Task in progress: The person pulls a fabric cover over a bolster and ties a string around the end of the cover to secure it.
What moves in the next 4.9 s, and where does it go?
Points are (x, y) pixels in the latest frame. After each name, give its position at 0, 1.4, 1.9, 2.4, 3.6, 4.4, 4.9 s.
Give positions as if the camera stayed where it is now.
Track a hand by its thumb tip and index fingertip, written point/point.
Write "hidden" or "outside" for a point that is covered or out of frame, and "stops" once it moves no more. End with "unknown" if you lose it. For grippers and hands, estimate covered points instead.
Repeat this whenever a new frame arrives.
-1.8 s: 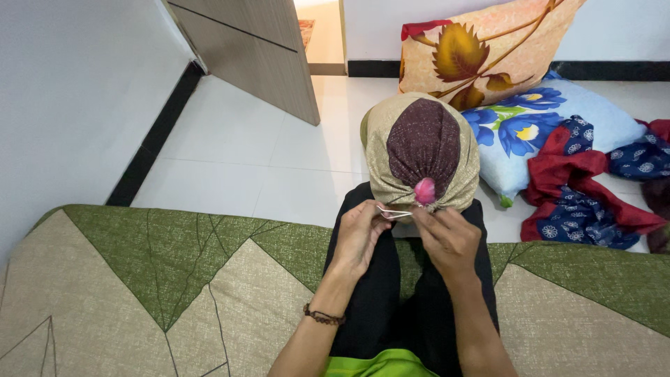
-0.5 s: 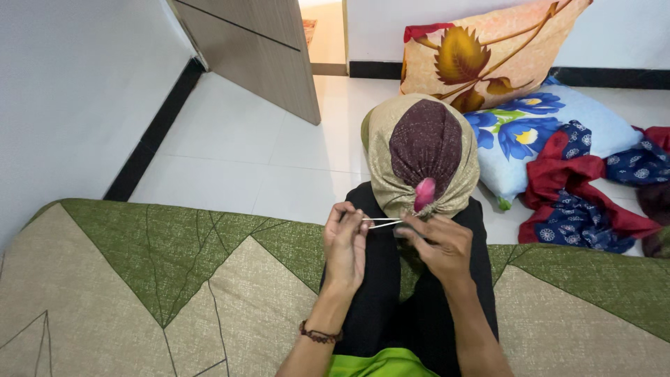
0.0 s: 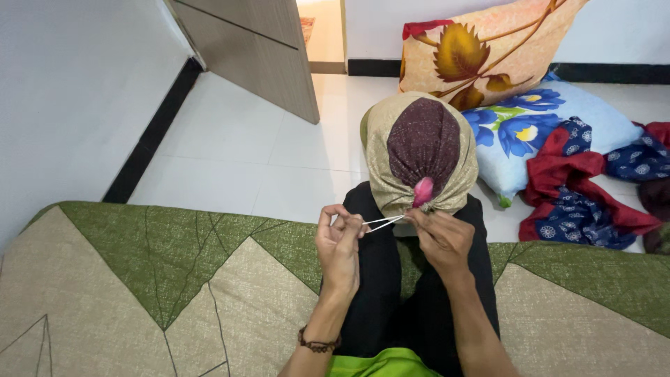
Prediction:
green and beige bolster: (420, 154) (407, 199) (409, 193) (423, 70) (382, 92) (399, 81) (430, 14)
left hand: (360, 215)/(349, 213) (372, 172)/(366, 172) (395, 167)/(381, 161) (384, 126)/(363, 96) (333, 112)/(347, 97) (352, 88)/(361, 82) (376, 23)/(390, 27)
right hand: (416, 217)/(409, 205) (467, 167)/(457, 170) (436, 164)/(425, 166) (461, 131)/(489, 83) (430, 98)/(415, 98) (443, 90)/(430, 91) (467, 44)/(453, 53)

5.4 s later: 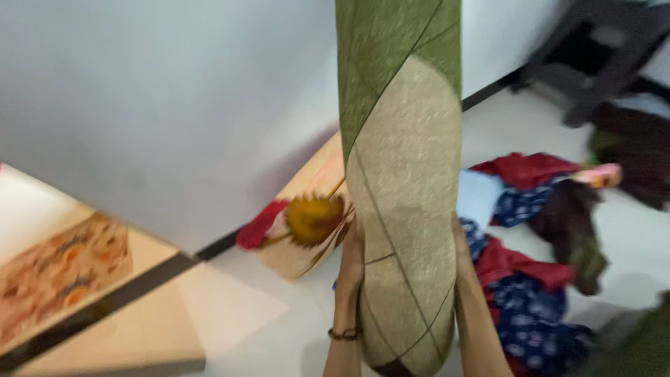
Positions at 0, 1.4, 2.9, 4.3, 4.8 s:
left hand: (363, 218)/(365, 201) outside unknown
right hand: (451, 209)/(430, 199) outside unknown

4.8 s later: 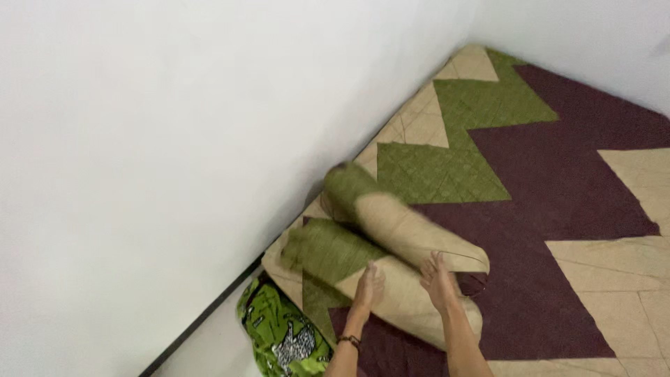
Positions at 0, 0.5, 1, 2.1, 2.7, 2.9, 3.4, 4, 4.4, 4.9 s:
green and beige bolster: (403, 227) (416, 106) (416, 106) (416, 106) (416, 106) (416, 106) hidden hidden hidden hidden
green and beige bolster: (377, 281) (377, 281) (377, 281) (349, 241) (310, 271) (285, 308) outside outside outside outside
left hand: (370, 263)/(373, 264) (356, 243)/(360, 242) (336, 258)/(340, 260) (325, 255)/(331, 265) (298, 273)/(281, 276) (277, 310)/(256, 316) outside outside outside outside
right hand: (439, 255)/(432, 254) (431, 241)/(415, 236) (412, 247)/(397, 247) (364, 241)/(384, 234) (351, 254)/(358, 250) (330, 280)/(337, 277) (244, 358)/(249, 352) outside outside outside

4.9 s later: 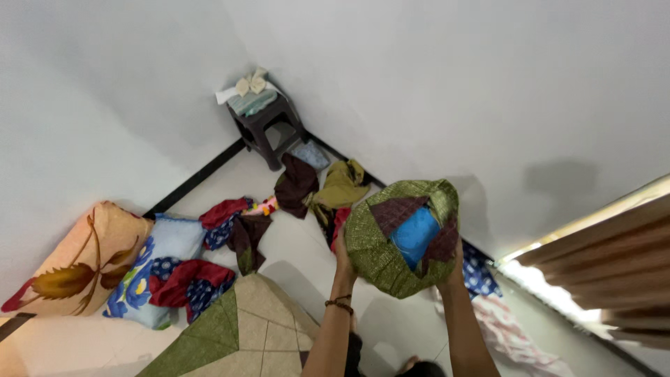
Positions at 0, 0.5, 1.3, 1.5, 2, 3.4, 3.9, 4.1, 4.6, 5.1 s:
green and beige bolster: (403, 237) (377, 275) outside outside outside outside outside outside stops
left hand: (342, 220)/(357, 213) (374, 297)/(353, 278) outside outside outside outside outside outside outside outside
right hand: (449, 224)/(432, 213) (398, 291)/(417, 275) outside outside outside outside outside outside outside outside

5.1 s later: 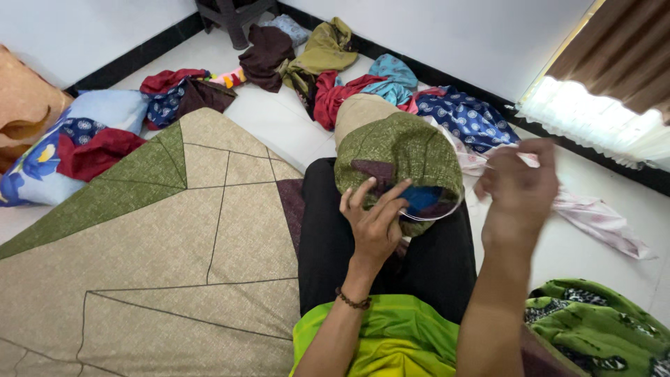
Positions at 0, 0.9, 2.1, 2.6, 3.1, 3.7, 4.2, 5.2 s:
green and beige bolster: (396, 160) (393, 160) (404, 156) (402, 144) (418, 136) (401, 141) (395, 145) (390, 146)
left hand: (395, 206)/(403, 204) (285, 367)/(301, 362) (358, 317)/(356, 331) (319, 140)/(318, 144) (406, 177)/(422, 143) (421, 165)/(424, 155) (395, 170)/(388, 166) (367, 202)/(372, 204)
right hand: (489, 151)/(509, 153) (372, 240)/(380, 192) (401, 175)/(398, 154) (404, 172)/(396, 152) (430, 159)/(423, 139) (473, 169)/(451, 171) (518, 176)/(485, 181) (406, 218)/(414, 183)

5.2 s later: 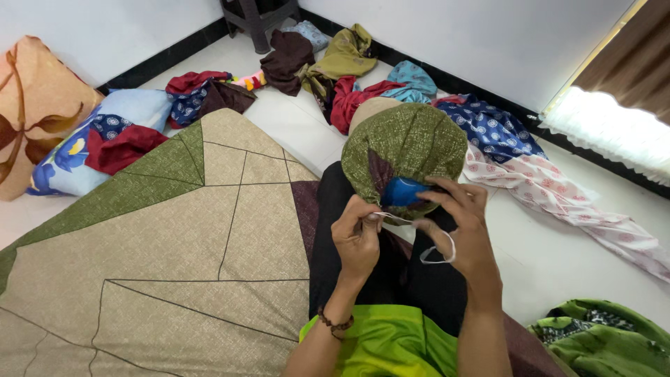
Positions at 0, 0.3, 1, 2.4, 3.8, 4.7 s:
left hand: (376, 208)/(381, 211) (377, 222)/(380, 223) (392, 263)/(400, 262) (448, 201)/(437, 198) (410, 198)/(410, 184) (408, 206)/(408, 195)
right hand: (416, 226)/(425, 191) (471, 208)/(478, 176) (434, 211)/(440, 201) (402, 242)/(403, 246) (430, 189)/(448, 186) (439, 211)/(451, 207)

